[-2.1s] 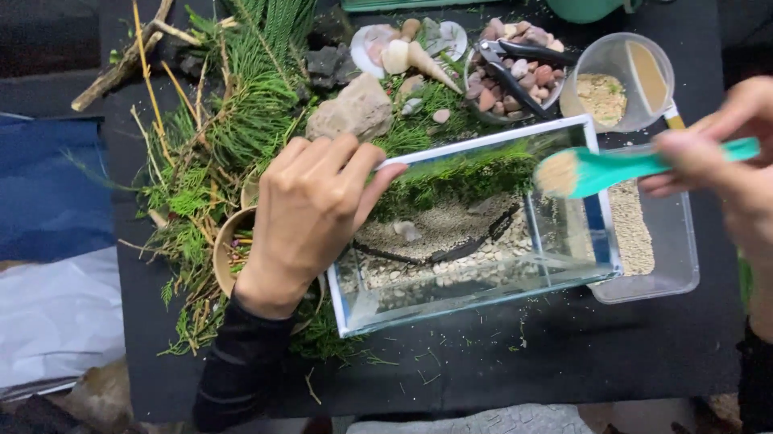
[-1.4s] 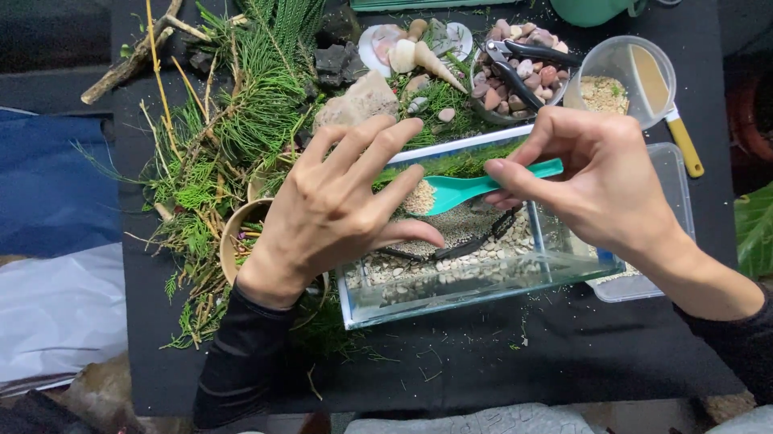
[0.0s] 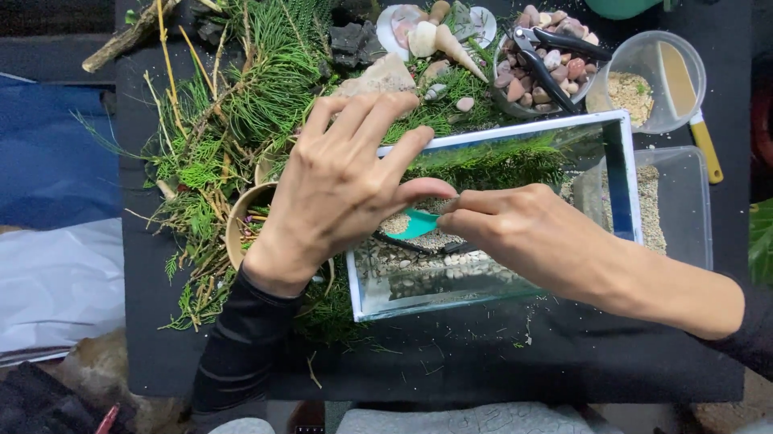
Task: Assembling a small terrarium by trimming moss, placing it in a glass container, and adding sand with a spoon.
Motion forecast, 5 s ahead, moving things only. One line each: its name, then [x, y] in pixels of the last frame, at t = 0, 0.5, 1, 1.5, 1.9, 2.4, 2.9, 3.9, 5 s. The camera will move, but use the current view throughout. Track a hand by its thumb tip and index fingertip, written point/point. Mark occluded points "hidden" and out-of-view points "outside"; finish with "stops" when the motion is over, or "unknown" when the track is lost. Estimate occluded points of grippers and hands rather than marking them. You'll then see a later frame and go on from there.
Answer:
teal plastic spoon: [422, 223] [445, 224] [456, 217] [458, 224] [458, 240] [510, 214] [685, 100] [712, 105] [495, 211]
left hand: [459, 195]/[419, 131] [459, 193]/[416, 137] [458, 193]/[416, 138] [457, 192]/[416, 141] [457, 189]/[417, 140] [455, 183]/[417, 141] stops
right hand: [465, 232]/[447, 222] [483, 237]/[465, 220] [489, 235]/[480, 219] [492, 241]/[479, 226] [495, 249]/[479, 239] [562, 239]/[538, 219] [703, 106]/[705, 96] [730, 118]/[730, 103] [541, 224]/[517, 204]

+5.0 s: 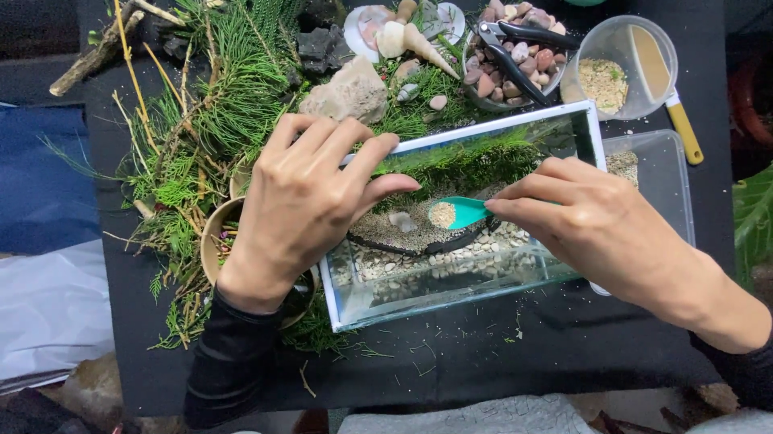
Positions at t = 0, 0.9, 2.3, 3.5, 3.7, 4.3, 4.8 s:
teal plastic spoon: [472, 210] [457, 218] [496, 205] [678, 100] [668, 72] [622, 88] [689, 145]
right hand: [519, 219]/[493, 201] [498, 229]/[477, 209] [535, 224]/[522, 200] [712, 127]/[709, 88] [690, 80]/[693, 65] [633, 100]/[642, 82] [723, 172]/[708, 155]

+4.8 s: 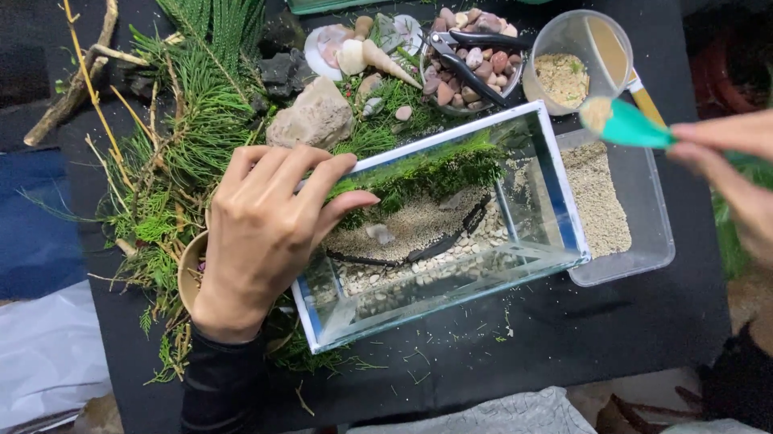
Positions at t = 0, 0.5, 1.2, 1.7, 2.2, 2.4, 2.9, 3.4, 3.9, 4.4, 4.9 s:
teal plastic spoon: [646, 131] [530, 203] [540, 177] [514, 216] [512, 211] [488, 219] [474, 235] [447, 222] [465, 233] [688, 86] [575, 84]
right hand: [681, 155]/[665, 139] [560, 233]/[557, 211] [562, 206]/[564, 182] [537, 239]/[543, 228] [529, 240]/[536, 231] [509, 245]/[514, 235] [505, 258]/[502, 242] [475, 246]/[473, 230] [497, 252]/[493, 238] [713, 102]/[706, 81] [592, 83]/[592, 75]

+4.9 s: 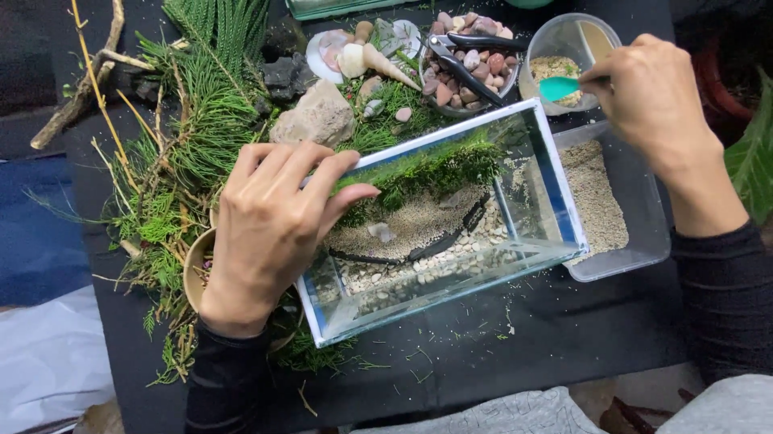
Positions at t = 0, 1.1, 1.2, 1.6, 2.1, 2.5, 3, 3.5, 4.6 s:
teal plastic spoon: [570, 87] [519, 196] [531, 188] [545, 186] [637, 68] [570, 89] [641, 122] [467, 224] [512, 210]
right hand: [587, 85]/[586, 78] [562, 225]/[537, 196] [574, 217]/[551, 186] [586, 211]/[567, 183] [649, 75]/[652, 61] [580, 92]/[586, 79] [673, 129]/[659, 116] [505, 242]/[488, 222] [544, 234]/[533, 212]

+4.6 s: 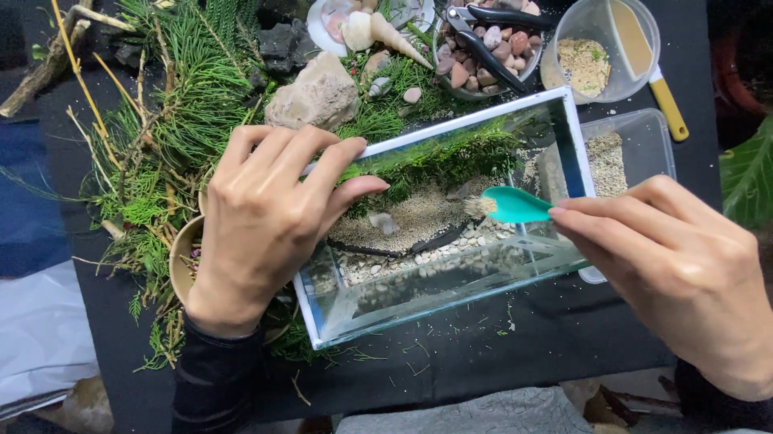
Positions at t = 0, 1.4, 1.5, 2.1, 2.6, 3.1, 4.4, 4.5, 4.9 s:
teal plastic spoon: [531, 209] [588, 205] [606, 210] [607, 133] [662, 87] [603, 69] [643, 74] [647, 67] [619, 62]
left hand: [391, 184]/[357, 143] [386, 180]/[357, 143] [375, 172]/[348, 145] [367, 172]/[317, 189] [379, 184]/[320, 192] [395, 190]/[342, 179] [396, 191]/[356, 166] stops
right hand: [564, 238]/[555, 212] [621, 230]/[623, 201] [636, 221]/[640, 205] [627, 159]/[628, 145] [674, 92]/[688, 69] [613, 77]/[619, 62] [647, 84]/[662, 69] [647, 77]/[658, 62] [626, 71]/[633, 53]

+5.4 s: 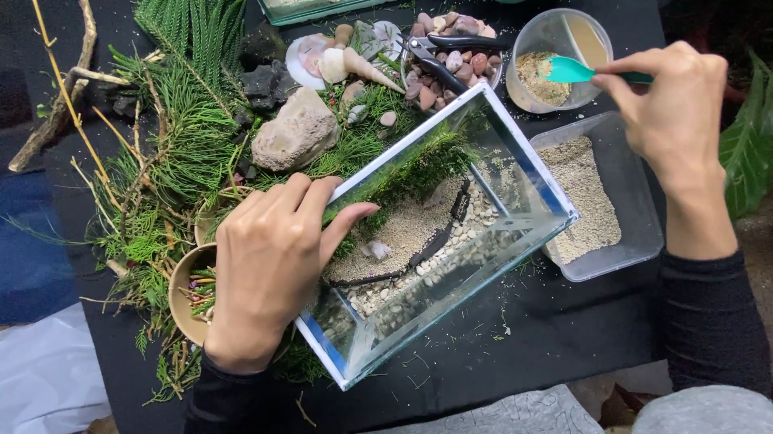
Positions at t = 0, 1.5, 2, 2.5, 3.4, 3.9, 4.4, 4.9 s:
teal plastic spoon: [588, 74] [510, 154] [650, 107] [582, 75] [624, 98] [381, 233] [431, 193] [630, 61]
left hand: [369, 210]/[332, 188] [370, 210]/[334, 188] [369, 210]/[332, 190] [364, 206]/[330, 189] [362, 195]/[320, 193] [347, 197]/[312, 204] [346, 194]/[315, 197] [357, 195]/[311, 209]
right hand: [593, 77]/[602, 67] [533, 161]/[539, 143] [668, 114]/[666, 102] [592, 81]/[597, 72] [639, 100]/[637, 89] [406, 234]/[402, 218] [463, 195]/[453, 178] [638, 62]/[639, 53]

